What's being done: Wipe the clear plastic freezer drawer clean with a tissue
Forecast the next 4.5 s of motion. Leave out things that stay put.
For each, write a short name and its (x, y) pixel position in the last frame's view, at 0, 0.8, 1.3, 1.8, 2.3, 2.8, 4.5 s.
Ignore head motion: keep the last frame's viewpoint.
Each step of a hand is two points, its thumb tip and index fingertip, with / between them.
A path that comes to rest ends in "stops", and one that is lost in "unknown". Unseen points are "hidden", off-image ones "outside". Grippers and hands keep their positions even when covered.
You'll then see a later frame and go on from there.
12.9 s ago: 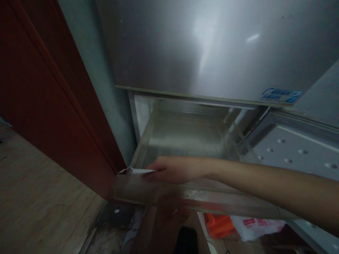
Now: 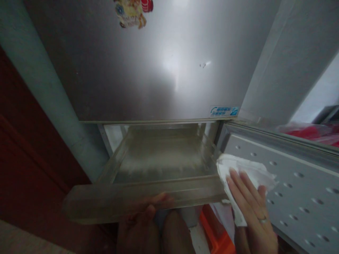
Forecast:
white tissue: (244, 182) (225, 162) (225, 155) (224, 147) (224, 143) (210, 146) (166, 153)
clear plastic freezer drawer: hidden (154, 167) (155, 159) (155, 155) (158, 152) (157, 149) hidden
right hand: (233, 205)/(229, 180) (219, 184)/(216, 163) (219, 174)/(219, 157) (221, 165)/(221, 149) (219, 161)/(220, 146) (207, 164)/(203, 148) (172, 173)/(156, 162)

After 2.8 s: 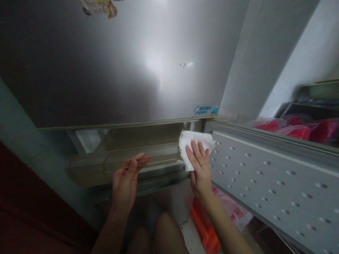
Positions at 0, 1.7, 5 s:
white tissue: (195, 145) (151, 157) (86, 191)
clear plastic freezer drawer: (140, 154) hidden (155, 154)
right hand: (193, 163)/(188, 148) (159, 177)/(140, 168) (95, 204)/(75, 193)

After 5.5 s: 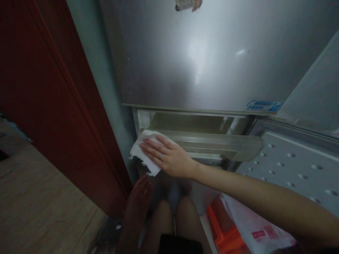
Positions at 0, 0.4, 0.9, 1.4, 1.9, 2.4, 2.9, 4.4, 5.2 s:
white tissue: (149, 150) (149, 148) (150, 147) (160, 160) (202, 153) (185, 147) (171, 148) (171, 149) (205, 153)
left hand: (140, 179)/(142, 174) (143, 185)/(143, 176) (127, 172)/(129, 166) (123, 146)/(123, 141) (161, 140)/(168, 131) stops
right hand: (154, 161)/(144, 150) (151, 160)/(142, 151) (153, 161)/(143, 150) (165, 167)/(155, 160) (206, 157)/(198, 148) (184, 156)/(181, 141) (170, 156)/(165, 151) (169, 157)/(165, 150) (205, 163)/(208, 149)

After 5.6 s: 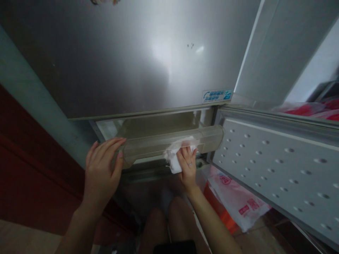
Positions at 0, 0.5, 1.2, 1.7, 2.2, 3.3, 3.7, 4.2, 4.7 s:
white tissue: (180, 152) (184, 153) (186, 150) (246, 164) (208, 151) (202, 153) (204, 145) (174, 151) (235, 129)
clear plastic freezer drawer: (165, 139) (165, 139) (163, 140) (160, 141) hidden (157, 141) stops
right hand: (182, 164)/(177, 150) (187, 161)/(181, 149) (190, 159)/(184, 148) (234, 173)/(238, 157) (204, 160)/(209, 147) (201, 161)/(203, 149) (197, 157)/(202, 140) (179, 163)/(170, 143) (233, 147)/(240, 128)

